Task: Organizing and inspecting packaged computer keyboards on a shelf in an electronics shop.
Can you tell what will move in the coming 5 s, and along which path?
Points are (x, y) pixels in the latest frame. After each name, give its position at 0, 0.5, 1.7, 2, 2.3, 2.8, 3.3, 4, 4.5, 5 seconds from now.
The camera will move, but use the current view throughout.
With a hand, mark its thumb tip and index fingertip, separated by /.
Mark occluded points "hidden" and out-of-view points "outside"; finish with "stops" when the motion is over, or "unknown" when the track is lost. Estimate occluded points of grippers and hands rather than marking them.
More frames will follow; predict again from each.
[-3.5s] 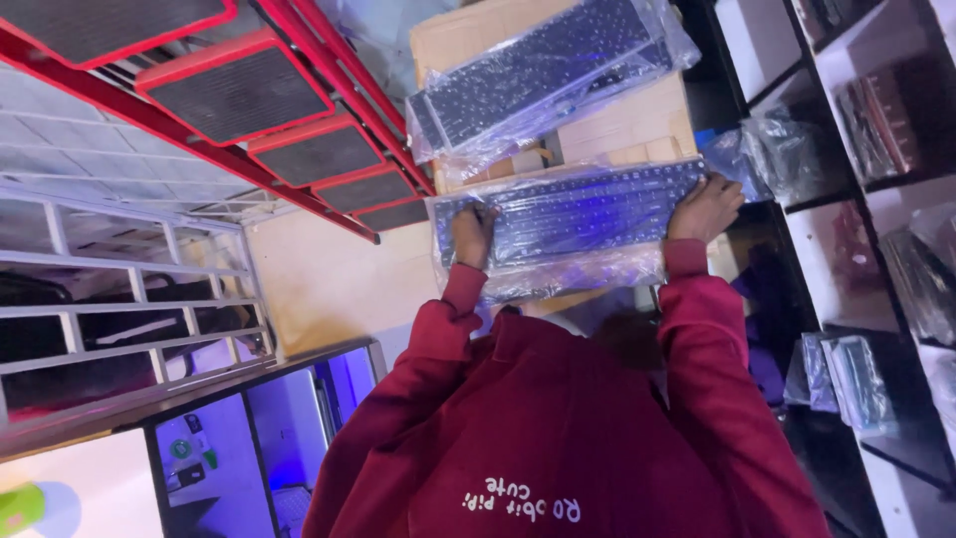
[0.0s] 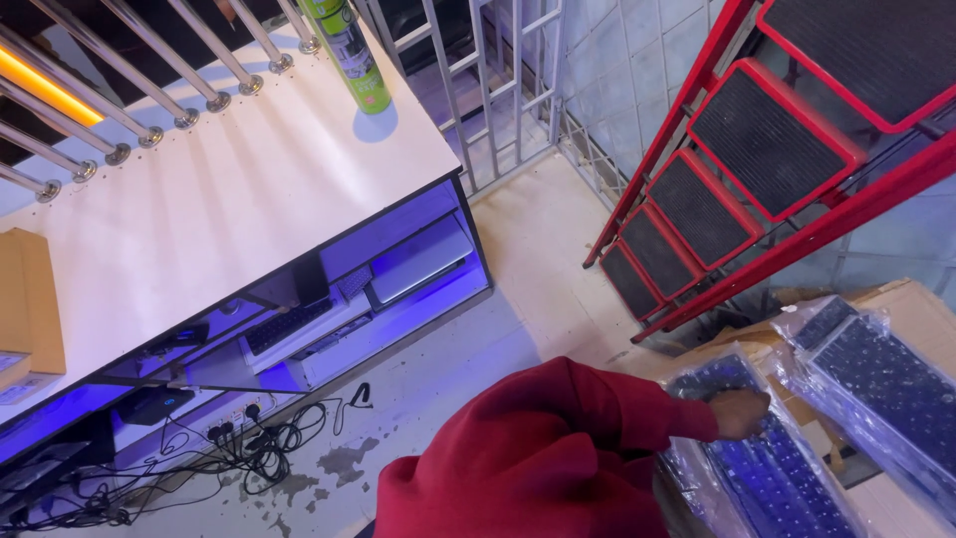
black keyboard in clear plastic bag: hidden hidden outside outside outside outside outside outside outside (844, 486)
left hand: (761, 432)/(757, 414) (785, 460)/(774, 424) (725, 420)/(759, 375) (729, 421)/(762, 377) (729, 419)/(763, 376) outside outside outside (817, 507)/(859, 507) (789, 370)/(816, 338)

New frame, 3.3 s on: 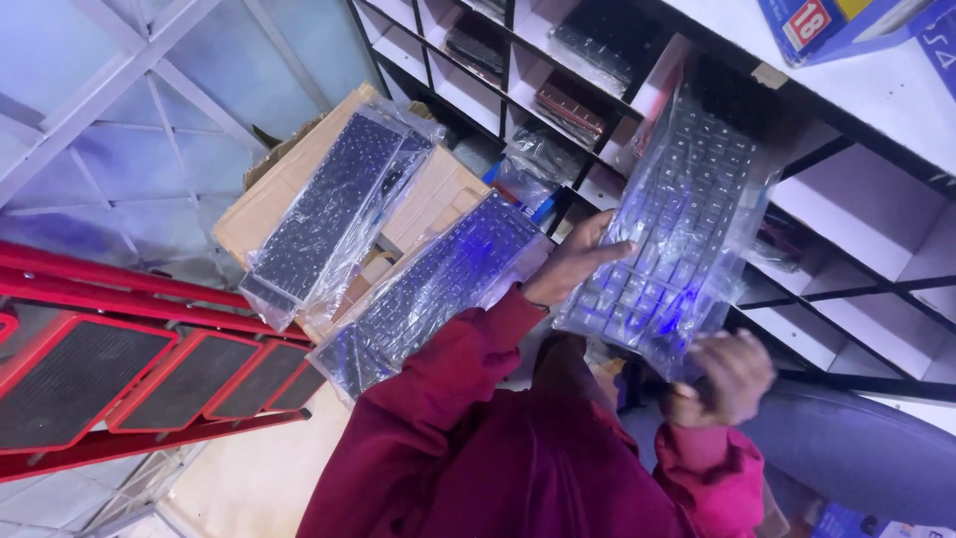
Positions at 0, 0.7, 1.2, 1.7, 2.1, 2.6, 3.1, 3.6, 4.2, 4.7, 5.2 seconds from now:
black keyboard in clear plastic bag: (680, 224) (597, 234) (471, 251) (423, 291) (424, 297) (439, 284) (435, 281) (449, 263) (456, 267) (453, 275) (450, 276)
left hand: (636, 244)/(637, 215) (533, 313)/(522, 270) (446, 314)/(434, 282) (341, 343)/(304, 326) (346, 343)/(335, 340) (333, 338)/(319, 335) (343, 369)/(327, 364) (327, 323)/(329, 332) (335, 324)/(326, 338) (341, 331)/(333, 342) (434, 316)/(404, 279)
right hand: (673, 384)/(690, 346) (606, 329)/(623, 318) (539, 310)/(549, 292) (493, 259)/(469, 258) (501, 249)/(490, 238) (530, 230)/(523, 214) (527, 197)/(531, 201) (547, 179)/(546, 190) (553, 206)/(553, 212) (466, 279)/(459, 262) (476, 288)/(467, 269)

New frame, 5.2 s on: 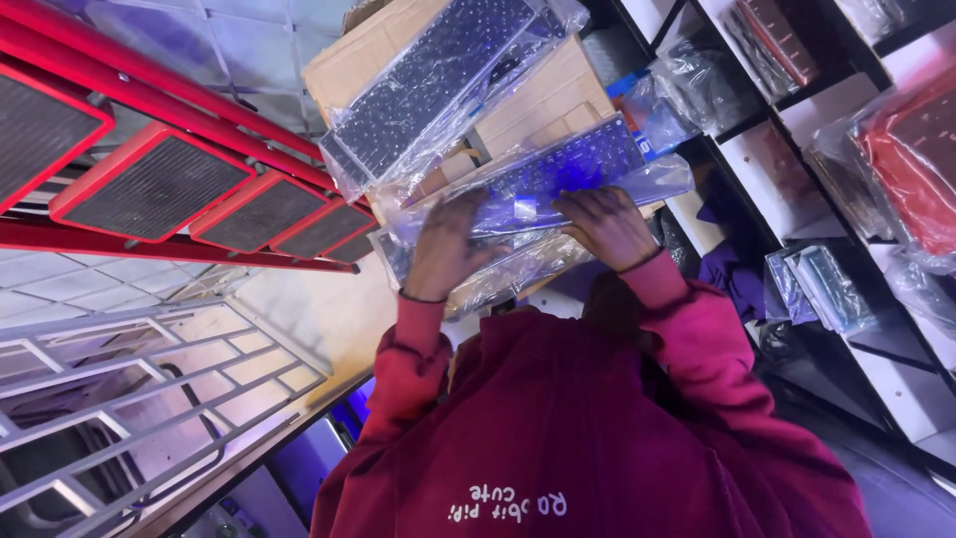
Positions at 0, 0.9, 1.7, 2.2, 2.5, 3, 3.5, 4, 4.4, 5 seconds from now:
left hand: (504, 245)/(484, 195) (517, 212)/(511, 202) (518, 223)/(514, 205) (518, 223)/(514, 205) (518, 230)/(514, 206) (556, 230)/(557, 203) (557, 217)/(549, 212) (489, 242)/(477, 156) (500, 218)/(493, 204) (495, 200)/(493, 201)
right hand: (557, 227)/(555, 202) (542, 225)/(535, 190) (607, 196)/(610, 192) (557, 222)/(556, 211) (552, 219)/(551, 212) (564, 220)/(573, 207) (640, 191)/(647, 186) (649, 188)/(656, 194) (649, 192)/(658, 193) (643, 203)/(651, 196)

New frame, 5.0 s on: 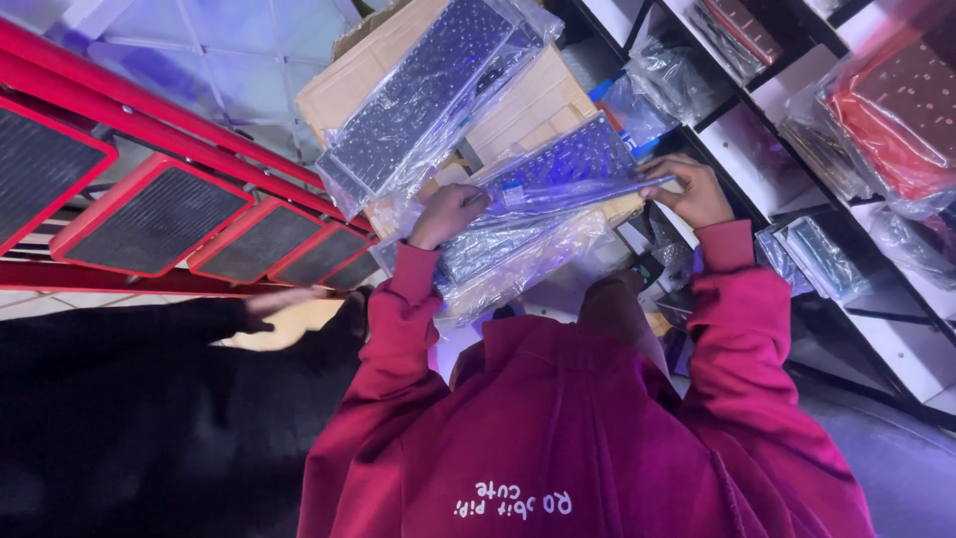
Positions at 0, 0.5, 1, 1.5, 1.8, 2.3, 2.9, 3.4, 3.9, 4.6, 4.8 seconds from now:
left hand: (494, 200)/(491, 203) (502, 216)/(502, 210) (495, 221)/(496, 219) (476, 230)/(479, 229) (471, 228)/(468, 228) (427, 236)/(423, 217) (401, 212)/(414, 218) (430, 204)/(443, 214) (441, 228)/(453, 227) (449, 233)/(437, 228) (436, 236)/(423, 231)
right hand: (635, 191)/(642, 183) (531, 233)/(531, 200) (542, 230)/(540, 219) (518, 230)/(506, 186) (482, 233)/(471, 212) (497, 220)/(482, 215) (504, 220)/(489, 210) (509, 214)/(502, 203) (509, 211)/(501, 206) (499, 225)/(493, 203) (549, 213)/(543, 175)

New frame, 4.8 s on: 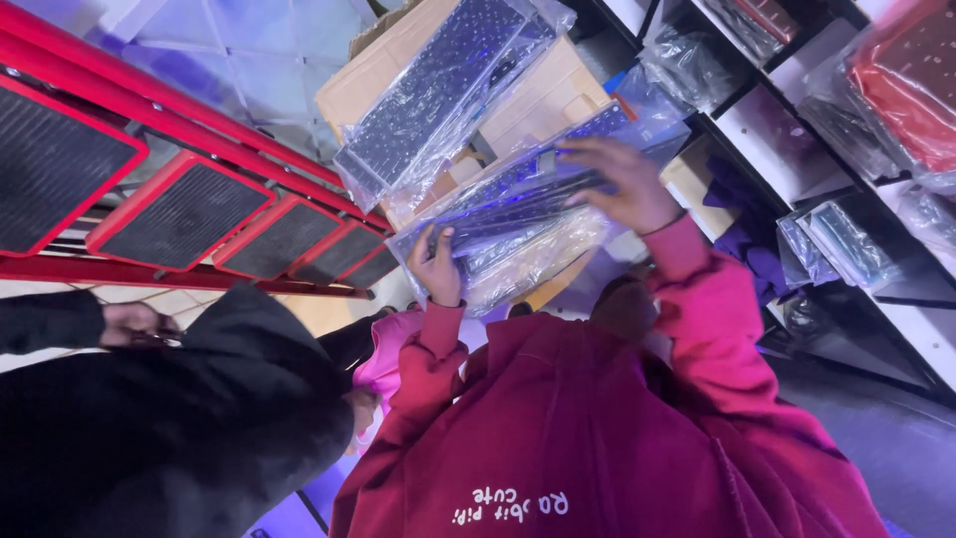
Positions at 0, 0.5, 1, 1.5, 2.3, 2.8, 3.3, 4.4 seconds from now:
black keyboard in clear plastic bag: (530, 199) (535, 212) (537, 199) (543, 183) (538, 199) (531, 197) (527, 196) (535, 204)
black keyboard in pink plastic bag: (911, 87) (911, 87) (911, 87) (911, 87) (911, 87) (911, 87) (911, 87) (947, 64)
left hand: (451, 229)/(438, 225) (445, 235)/(436, 230) (424, 224)/(421, 217) (438, 225)/(443, 220) (454, 240)/(454, 240) (448, 237)/(444, 237) (463, 235)/(451, 214) (532, 250)/(501, 202)
right hand: (562, 202)/(556, 164) (633, 184)/(641, 173) (644, 139)/(647, 134) (652, 86)/(659, 103) (647, 116)/(647, 118) (634, 113)/(635, 112) (632, 114)/(637, 113) (913, 99)/(931, 93)

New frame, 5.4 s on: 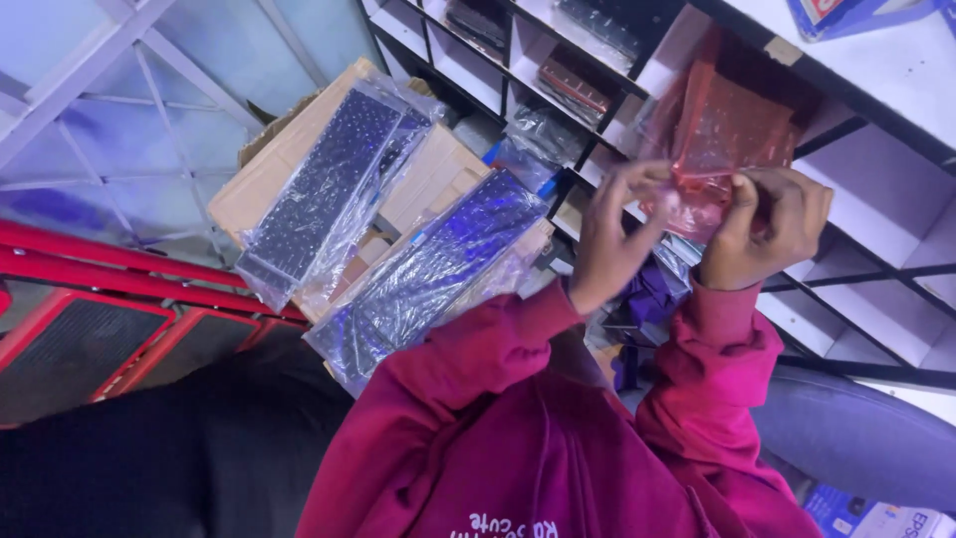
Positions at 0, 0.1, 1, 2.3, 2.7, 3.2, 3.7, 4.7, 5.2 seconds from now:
black keyboard in pink plastic bag: (729, 134) (726, 142) (656, 221) (465, 189) (429, 188) (425, 187) (470, 191) (462, 198) (463, 205)
left hand: (667, 202)/(662, 174) (659, 177)/(661, 157) (568, 289)/(579, 238) (445, 288)/(412, 235) (388, 252)/(366, 223) (332, 230)/(316, 212) (349, 217)/(325, 203) (335, 249)/(330, 235) (344, 247)/(341, 242)
right hand: (750, 169)/(743, 181) (735, 183)/(729, 196) (674, 278)/(663, 256) (513, 251)/(524, 231) (475, 228)/(492, 220) (489, 214)/(502, 199) (521, 188)/(553, 141) (543, 156)/(598, 99) (462, 248)/(463, 235)

